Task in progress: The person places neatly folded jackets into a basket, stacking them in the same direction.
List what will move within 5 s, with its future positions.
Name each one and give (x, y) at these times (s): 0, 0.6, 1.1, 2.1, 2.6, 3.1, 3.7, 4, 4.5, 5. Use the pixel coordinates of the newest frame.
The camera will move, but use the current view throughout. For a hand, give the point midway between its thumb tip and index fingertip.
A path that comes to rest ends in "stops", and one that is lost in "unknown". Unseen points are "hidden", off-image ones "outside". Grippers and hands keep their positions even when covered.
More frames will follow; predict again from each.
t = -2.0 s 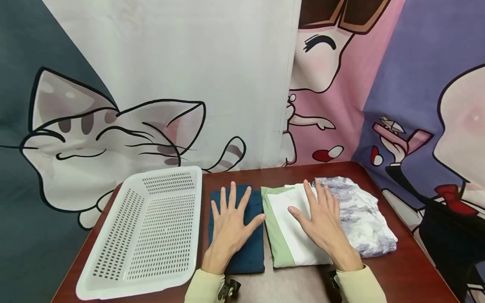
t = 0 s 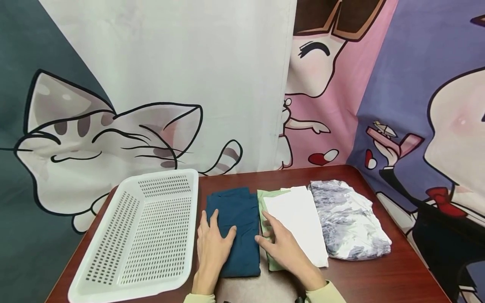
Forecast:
dark teal folded jacket: (234, 231) (235, 233) (237, 233) (244, 228) (241, 226) (238, 223) (208, 221) (190, 221) (179, 219) (163, 221)
left hand: (223, 220) (215, 226) (216, 228) (221, 220) (216, 215) (212, 213) (181, 209) (162, 210) (144, 212) (124, 211)
right hand: (258, 225) (251, 236) (252, 231) (255, 220) (259, 216) (255, 212) (227, 210) (210, 209) (198, 208) (183, 210)

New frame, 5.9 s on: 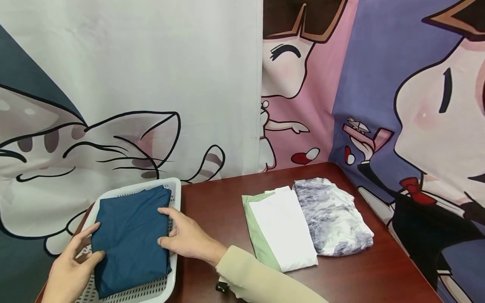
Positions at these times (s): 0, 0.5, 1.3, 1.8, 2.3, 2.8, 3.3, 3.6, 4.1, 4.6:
dark teal folded jacket: (133, 241) (133, 247) (133, 247) (139, 250) stops
left hand: (94, 237) (97, 244) (100, 246) (106, 246) (124, 230) (167, 215) (202, 208) (214, 205) (235, 203) (245, 210)
right hand: (154, 227) (153, 231) (150, 237) (150, 237) (185, 220) (228, 202) (257, 194) (266, 191) (282, 188) (292, 193)

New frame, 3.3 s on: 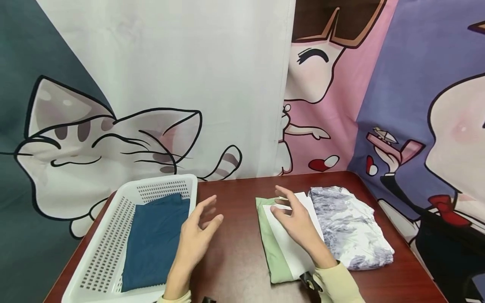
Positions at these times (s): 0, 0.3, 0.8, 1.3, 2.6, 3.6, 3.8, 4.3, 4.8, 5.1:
green and white folded jacket: (291, 237) (291, 237) (291, 237) (291, 237) (287, 236) (272, 230) (271, 230) stops
left hand: (218, 207) (230, 205) (250, 205) (259, 212) (259, 225) (249, 224) (248, 224) stops
right hand: (272, 198) (282, 195) (298, 193) (308, 200) (299, 220) (284, 219) stops

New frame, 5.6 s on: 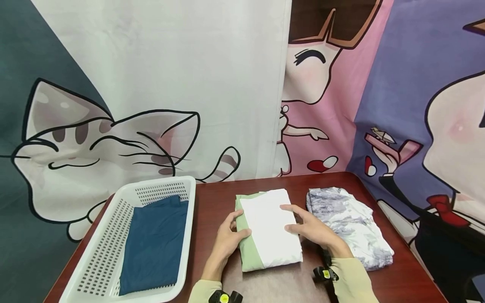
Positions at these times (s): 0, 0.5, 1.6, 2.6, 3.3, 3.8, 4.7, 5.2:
green and white folded jacket: (268, 230) (267, 231) (264, 225) (213, 223) (168, 234) (151, 239) (147, 240) (150, 245)
left hand: (246, 222) (247, 225) (240, 218) (185, 214) (139, 224) (121, 228) (116, 231) (124, 236)
right hand: (282, 218) (281, 219) (281, 213) (235, 209) (195, 223) (180, 227) (165, 235) (168, 234)

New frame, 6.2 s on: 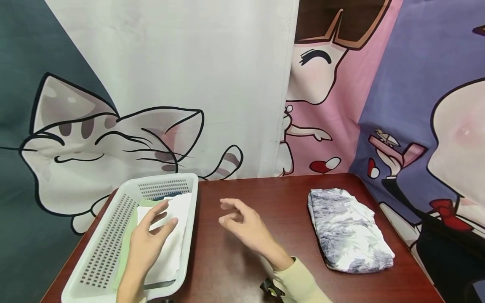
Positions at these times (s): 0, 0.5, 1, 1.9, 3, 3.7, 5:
gray and white tie-dye folded jacket: (349, 231) (349, 231) (349, 231) (349, 231) (342, 229) (316, 223) (297, 216)
left hand: (169, 210) (205, 205) (233, 202) (278, 205) (318, 227) (304, 223) (278, 214)
right hand: (218, 212) (251, 201) (275, 199) (326, 189) (356, 210) (329, 205) (311, 211)

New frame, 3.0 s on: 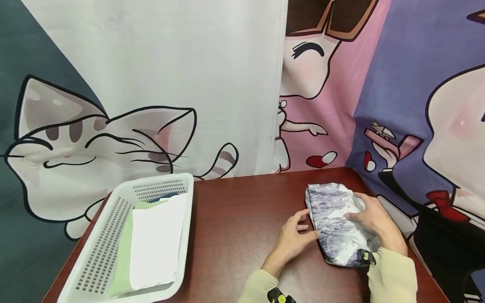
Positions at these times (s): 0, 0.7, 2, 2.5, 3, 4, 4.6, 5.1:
gray and white tie-dye folded jacket: (339, 225) (313, 219) (294, 213) (291, 216) (289, 215) (274, 210) (225, 224) (193, 228)
left hand: (316, 223) (301, 220) (276, 211) (272, 214) (271, 214) (249, 204) (197, 219) (165, 219)
right hand: (353, 205) (327, 201) (308, 207) (305, 210) (303, 208) (291, 200) (241, 212) (213, 214)

